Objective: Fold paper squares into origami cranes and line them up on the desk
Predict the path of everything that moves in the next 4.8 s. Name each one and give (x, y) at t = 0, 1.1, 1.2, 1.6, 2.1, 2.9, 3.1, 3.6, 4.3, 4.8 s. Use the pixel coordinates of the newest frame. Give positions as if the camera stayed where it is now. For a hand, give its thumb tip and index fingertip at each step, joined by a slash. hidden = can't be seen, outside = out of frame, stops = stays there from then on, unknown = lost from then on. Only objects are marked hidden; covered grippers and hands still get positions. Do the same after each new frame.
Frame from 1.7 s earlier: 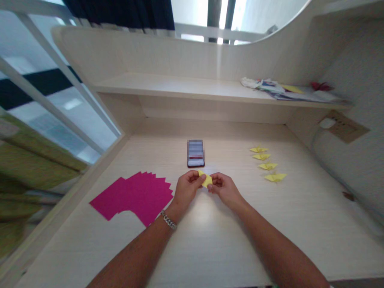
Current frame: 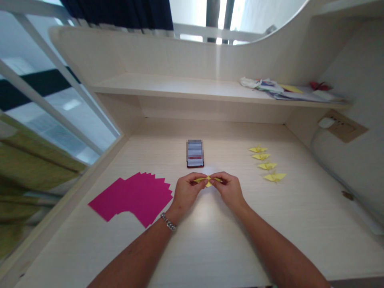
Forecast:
yellow origami paper crane: (208, 182) (209, 188) (209, 188) (211, 188) (211, 189) (208, 191) (207, 190) (208, 187) (208, 178) (208, 181)
right hand: (211, 181)/(210, 178) (210, 183)/(209, 181) (210, 184)/(208, 181) (212, 182)/(209, 181) (211, 183)/(211, 181) (209, 186)/(208, 182) (209, 185)/(210, 179) (211, 184)/(213, 177) (211, 180)/(215, 171) (211, 181)/(209, 176)

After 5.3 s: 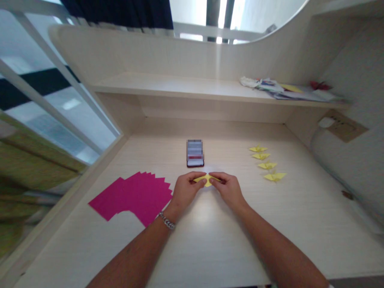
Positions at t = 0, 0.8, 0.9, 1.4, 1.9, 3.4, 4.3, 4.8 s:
yellow origami paper crane: (208, 180) (208, 180) (208, 180) (208, 181) (209, 186) (211, 189) (208, 188) (208, 183)
left hand: (206, 180)/(206, 174) (207, 181)/(206, 176) (207, 181)/(206, 176) (207, 181)/(206, 176) (209, 183)/(207, 181) (208, 186)/(209, 184) (208, 184)/(204, 180) (205, 180)/(203, 175)
right hand: (212, 180)/(209, 174) (211, 180)/(209, 175) (211, 180)/(209, 175) (212, 181)/(208, 177) (209, 183)/(209, 180) (211, 184)/(210, 181) (209, 183)/(211, 178) (218, 175)/(215, 172)

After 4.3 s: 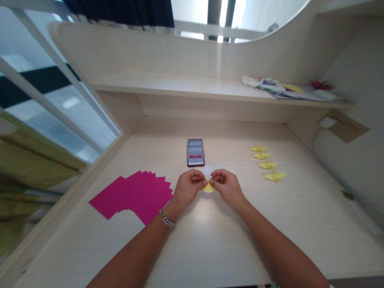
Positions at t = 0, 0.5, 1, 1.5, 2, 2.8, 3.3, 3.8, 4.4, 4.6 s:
yellow origami paper crane: (208, 188) (209, 182) (209, 173) (209, 183) (209, 188) (210, 188) (209, 189) (209, 192) (209, 177) (208, 176)
left hand: (209, 184)/(204, 180) (205, 180)/(203, 175) (207, 178)/(210, 173) (209, 182)/(210, 178) (208, 185)/(208, 183) (208, 184)/(208, 181) (208, 184)/(207, 181) (208, 186)/(209, 181) (208, 178)/(207, 179) (205, 175)/(203, 176)
right hand: (210, 182)/(211, 177) (218, 175)/(215, 172) (209, 179)/(207, 174) (211, 181)/(210, 180) (211, 185)/(209, 182) (212, 183)/(211, 179) (211, 184)/(214, 180) (210, 187)/(209, 180) (212, 177)/(211, 176) (208, 182)/(210, 179)

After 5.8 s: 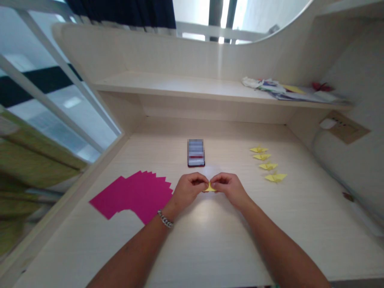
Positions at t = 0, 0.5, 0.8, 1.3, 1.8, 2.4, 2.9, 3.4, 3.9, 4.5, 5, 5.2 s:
yellow origami paper crane: (209, 189) (211, 188) (211, 188) (210, 191) (208, 186) (207, 173) (207, 172) (208, 173) stops
left hand: (206, 186)/(210, 185) (210, 187)/(208, 183) (210, 186)/(209, 183) (209, 187)/(206, 181) (207, 182)/(207, 173) (210, 180)/(206, 178) stops
right hand: (211, 185)/(211, 183) (212, 186)/(210, 185) (213, 185)/(211, 186) (211, 187)/(213, 184) (212, 185)/(209, 183) (214, 178)/(212, 177) stops

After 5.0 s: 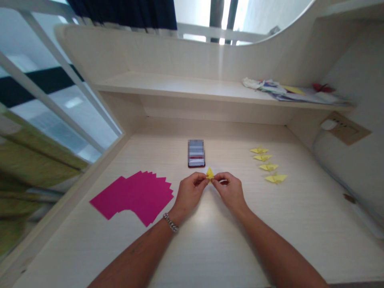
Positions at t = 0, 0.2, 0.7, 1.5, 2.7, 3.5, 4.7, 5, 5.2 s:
yellow origami paper crane: (210, 174) (210, 174) (210, 175) (210, 172) (212, 177) (211, 178) (209, 184) (210, 187) (210, 189)

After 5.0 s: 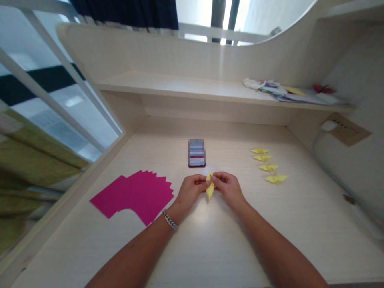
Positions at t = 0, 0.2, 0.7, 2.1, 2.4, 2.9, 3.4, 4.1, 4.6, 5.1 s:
yellow origami paper crane: (210, 187) (210, 189) (211, 192) (209, 190) (209, 192) (207, 185) (212, 189) (212, 185) (210, 179) (210, 180)
left hand: (213, 180)/(213, 184) (213, 180)/(213, 183) (215, 184)/(214, 186) (212, 182)/(211, 183) (212, 181)/(210, 183) (207, 177)/(205, 177) (215, 187)/(214, 186) (213, 183)/(213, 183) (210, 180)/(211, 176) (211, 182)/(207, 177)
right hand: (212, 178)/(210, 178) (212, 178)/(212, 180) (211, 180)/(211, 180) (213, 176)/(213, 179) (209, 184)/(211, 188) (206, 187)/(208, 187) (217, 178)/(217, 172) (216, 174)/(217, 170) (212, 180)/(214, 179) (212, 181)/(213, 178)

